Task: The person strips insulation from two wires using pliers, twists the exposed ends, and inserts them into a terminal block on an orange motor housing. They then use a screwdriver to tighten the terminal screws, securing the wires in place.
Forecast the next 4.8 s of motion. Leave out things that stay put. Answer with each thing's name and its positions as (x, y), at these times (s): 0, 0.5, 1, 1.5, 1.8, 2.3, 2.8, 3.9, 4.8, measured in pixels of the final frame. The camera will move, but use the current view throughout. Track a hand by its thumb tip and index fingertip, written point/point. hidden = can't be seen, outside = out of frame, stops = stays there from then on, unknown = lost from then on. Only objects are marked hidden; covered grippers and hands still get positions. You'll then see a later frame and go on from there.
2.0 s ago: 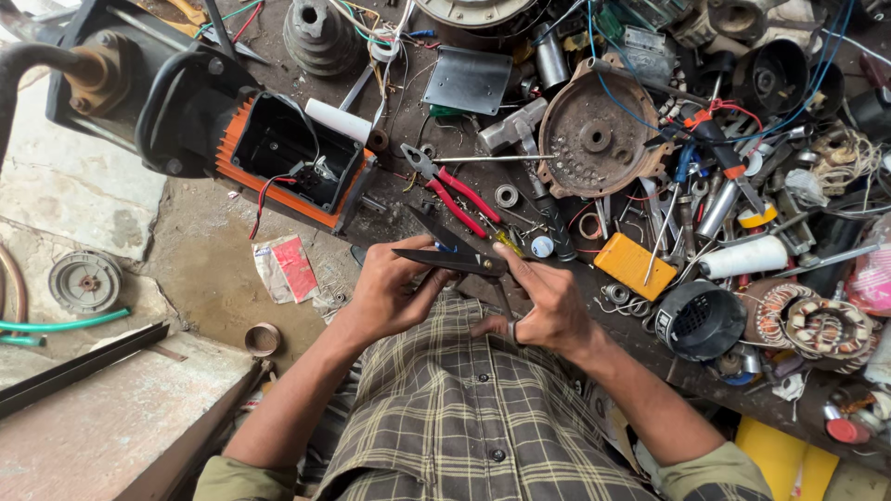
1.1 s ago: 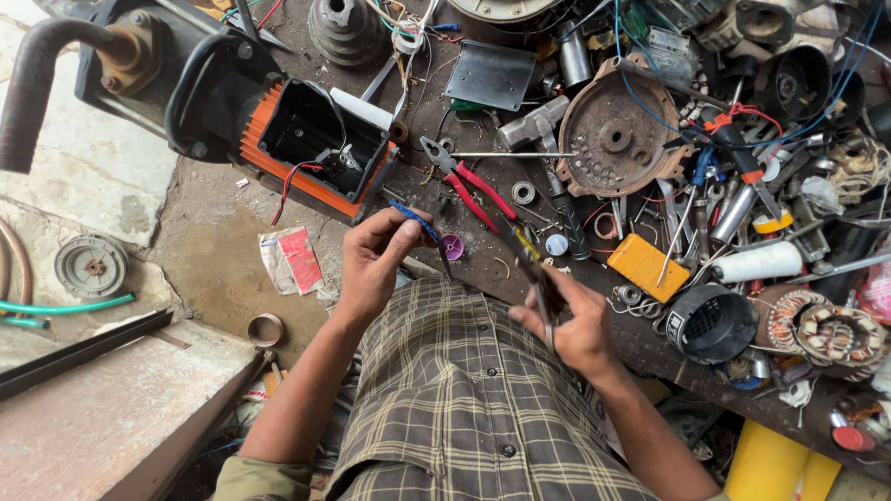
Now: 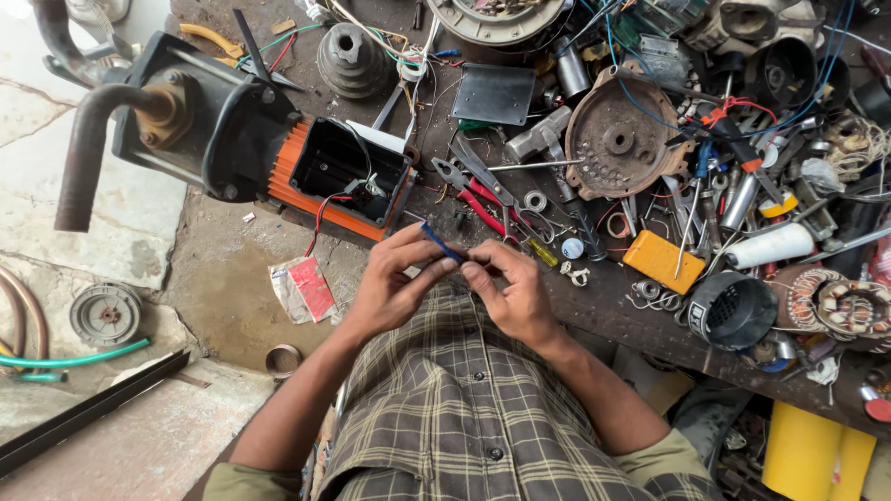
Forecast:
black two-wire cable: (457, 256) (452, 298) (462, 378) (512, 379) (515, 333) (476, 340) (471, 405) (484, 482) (451, 436)
left hand: (453, 265)/(458, 253) (434, 306)/(443, 288) (443, 383)/(447, 366) (408, 399)/(416, 384) (407, 335)/(423, 317) (318, 380)/(317, 374) (312, 385)/(312, 377) (480, 497)/(467, 491) (447, 456)/(438, 431)
right hand: (463, 270)/(464, 265) (472, 310)/(465, 304) (480, 383)/(479, 386) (535, 386)/(534, 384) (538, 340)/(530, 337) (485, 364)/(479, 359) (473, 436)/(471, 426) (490, 493)/(490, 481) (455, 449)/(455, 436)

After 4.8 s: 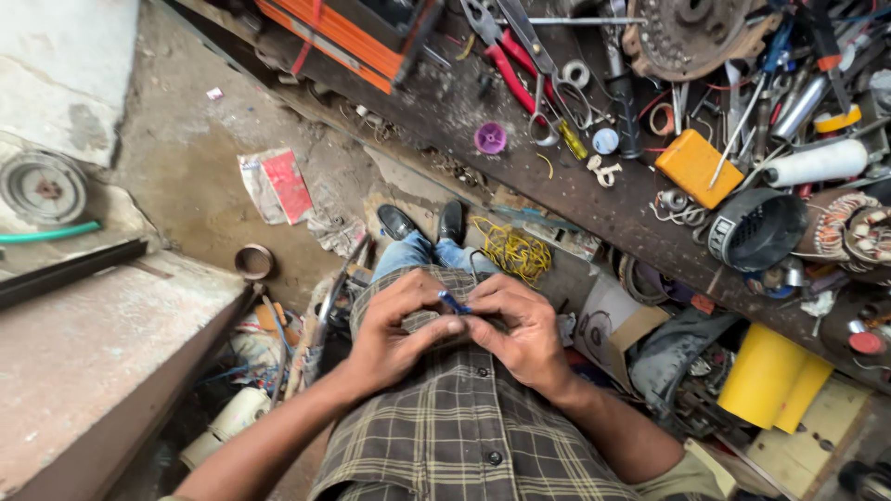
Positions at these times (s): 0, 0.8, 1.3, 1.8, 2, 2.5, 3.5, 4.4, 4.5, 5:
large metal scissors: (542, 64) (542, 64) (542, 64) (542, 64) (542, 64) (542, 64) (534, 91) (539, 104) (539, 102) (530, 111)
black two-wire cable: (464, 306) (380, 250) (429, 202) (462, 167) (465, 147) (508, 148) (488, 53) (517, 27) stops
left hand: (459, 325)/(452, 299) (370, 266)/(367, 261) (421, 216)/(433, 221) (455, 179)/(459, 183) (461, 158)/(464, 156) (496, 173)/(495, 167) (482, 59)/(487, 63) (516, 31)/(516, 23) (515, 36)/(515, 24) (513, 38)/(514, 22)
right hand: (467, 322)/(467, 308) (385, 275)/(389, 264) (449, 206)/(452, 214) (476, 177)/(475, 172) (472, 168)/(470, 146) (523, 142)/(529, 126) (541, 146)/(546, 111) (525, 172)/(543, 114) (524, 173)/(542, 114) (519, 180)/(530, 129)

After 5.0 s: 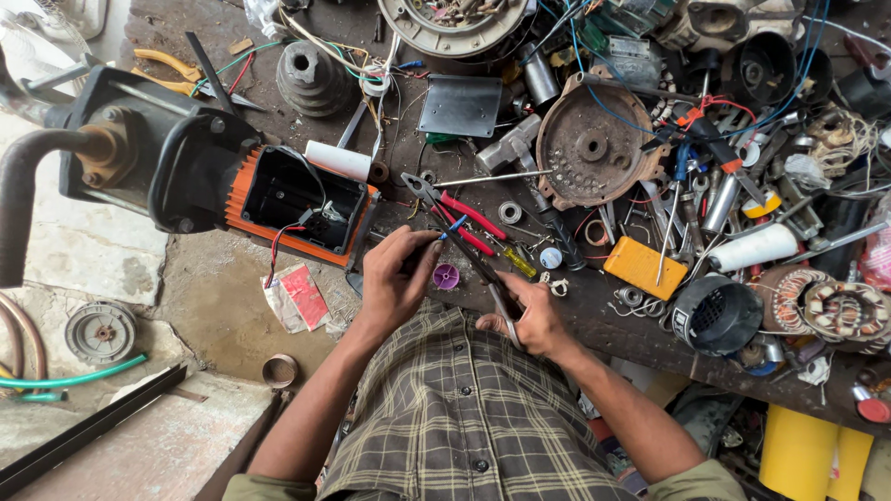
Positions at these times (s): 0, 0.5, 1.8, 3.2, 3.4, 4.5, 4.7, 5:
large metal scissors: (482, 264) (480, 262) (437, 265) (441, 271) (444, 273) (444, 282) stops
black two-wire cable: (440, 238) (449, 252) (410, 276) (419, 283) (422, 286) (424, 297) stops
left hand: (439, 246)/(436, 236) (439, 272)/(445, 254) (406, 263)/(409, 256) (414, 268)/(414, 258) (415, 272)/(415, 259) (417, 284)/(421, 275) stops
right hand: (481, 325)/(485, 278) (485, 335)/(494, 268) (433, 333)/(449, 254) (440, 322)/(458, 256) (438, 315)/(457, 261) (441, 326)/(462, 266) (441, 322)/(464, 274) (446, 318)/(465, 278)

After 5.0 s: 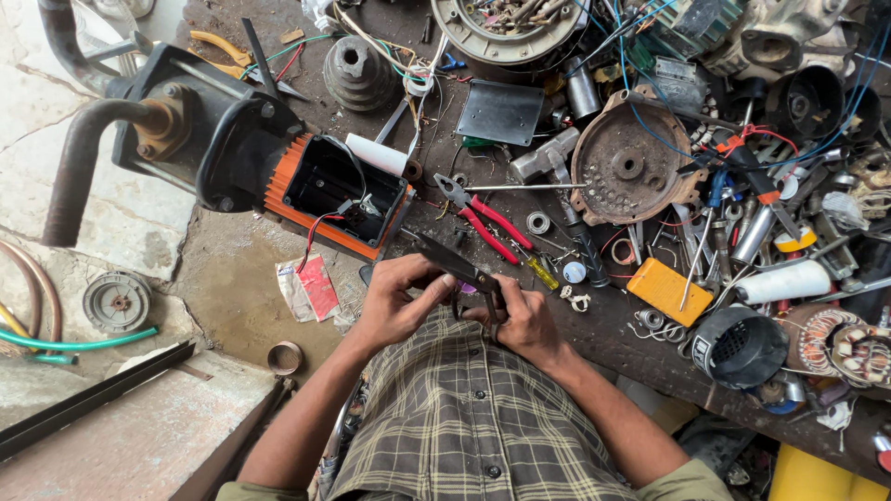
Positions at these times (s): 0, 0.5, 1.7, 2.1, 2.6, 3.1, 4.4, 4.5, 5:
large metal scissors: (475, 278) (485, 235) (448, 217) stops
black two-wire cable: (454, 294) (443, 273) (391, 299) (392, 325) (398, 344) (383, 281) (380, 303) (376, 303) (355, 326)
left hand: (449, 281)/(455, 270) (443, 271)/(442, 262) (387, 316)/(394, 305) (392, 343)/(387, 335) (373, 346)/(373, 360) (345, 346)/(356, 299) (284, 278)/(278, 260) (301, 288)/(294, 259) (334, 321)/(349, 324)
right hand: (467, 315)/(490, 277) (484, 288)/(512, 229) (401, 295)/(403, 300) (403, 328)/(408, 321) (416, 360)/(416, 356) (398, 308)/(405, 301) (384, 310)/(383, 302) (385, 305)/(380, 297) (371, 332)/(371, 328)

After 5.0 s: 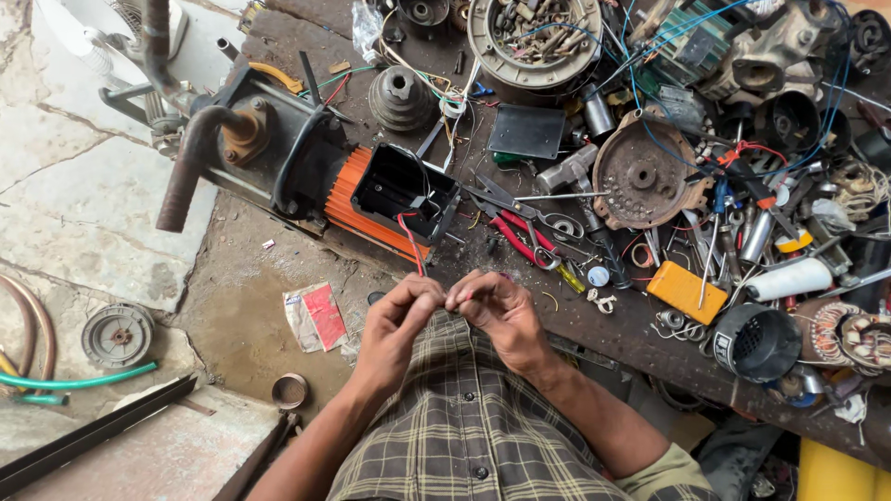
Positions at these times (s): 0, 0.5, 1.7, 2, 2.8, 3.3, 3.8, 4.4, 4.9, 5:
red-handled pliers: (514, 231) (514, 231) (514, 231) (514, 231) (513, 219) (636, 184) (558, 267) (554, 270) (554, 276) (554, 282)
black two-wire cable: (447, 302) (468, 323) (482, 328) (471, 293) (440, 245) (457, 245) (473, 243) (476, 246) stops
left hand: (428, 297)/(438, 302) (440, 351)/(437, 375) (461, 320)/(464, 341) (480, 318)/(482, 298) (433, 263)/(444, 252) (453, 251)/(458, 248) (471, 249)/(473, 247) (476, 249)/(475, 246) stops
right hand: (463, 307)/(462, 304) (488, 340)/(485, 346) (499, 337)/(498, 342) (518, 303)/(495, 258) (513, 231)/(525, 229) (625, 229)/(628, 203) (564, 315)/(587, 290) (563, 314)/(587, 290) (561, 314)/(586, 298) (556, 319)/(587, 309)

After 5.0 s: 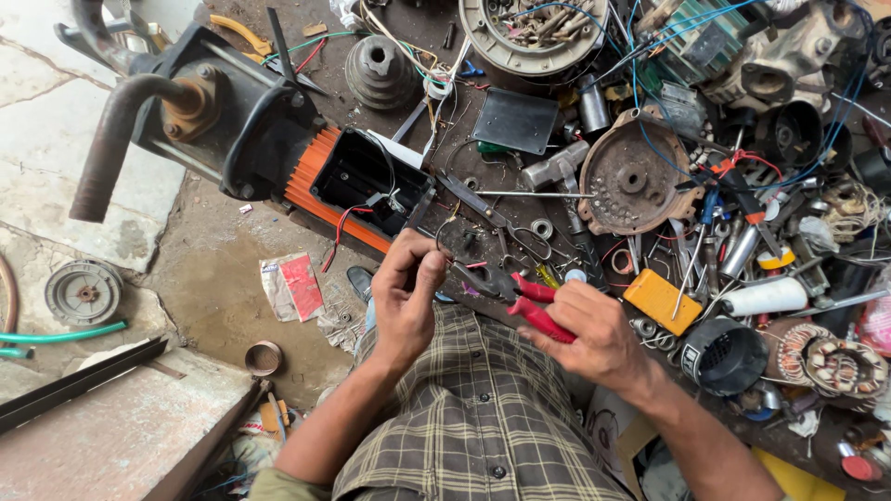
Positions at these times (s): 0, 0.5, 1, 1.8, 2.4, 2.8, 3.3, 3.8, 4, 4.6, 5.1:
red-handled pliers: (521, 296) (509, 321) (579, 347) (598, 446) (527, 431) (526, 427) (520, 405) (544, 285) (529, 229) (532, 237) (532, 237)
black two-wire cable: (444, 255) (443, 255) (511, 347) (476, 403) (468, 403) (474, 404) (473, 416) (442, 301) (442, 297) (429, 301) (359, 278)
left hand: (440, 253)/(444, 259) (435, 253)/(442, 256) (504, 351)/(512, 339) (532, 461)/(540, 450) (537, 468)/(547, 456) (539, 466)/(547, 455) (533, 447)/(542, 439) (421, 287)/(429, 280) (425, 280)/(431, 265) (428, 303)/(432, 295) (304, 251)/(325, 247)
right hand: (520, 334)/(551, 326) (511, 358)/(542, 357) (575, 362)/(607, 354) (540, 477)/(606, 439) (481, 443)/(520, 416) (481, 433)/(514, 406) (485, 394)/(517, 388) (535, 305)/(554, 299) (531, 255)/(550, 242) (433, 295)/(426, 290) (404, 303)/(396, 288)

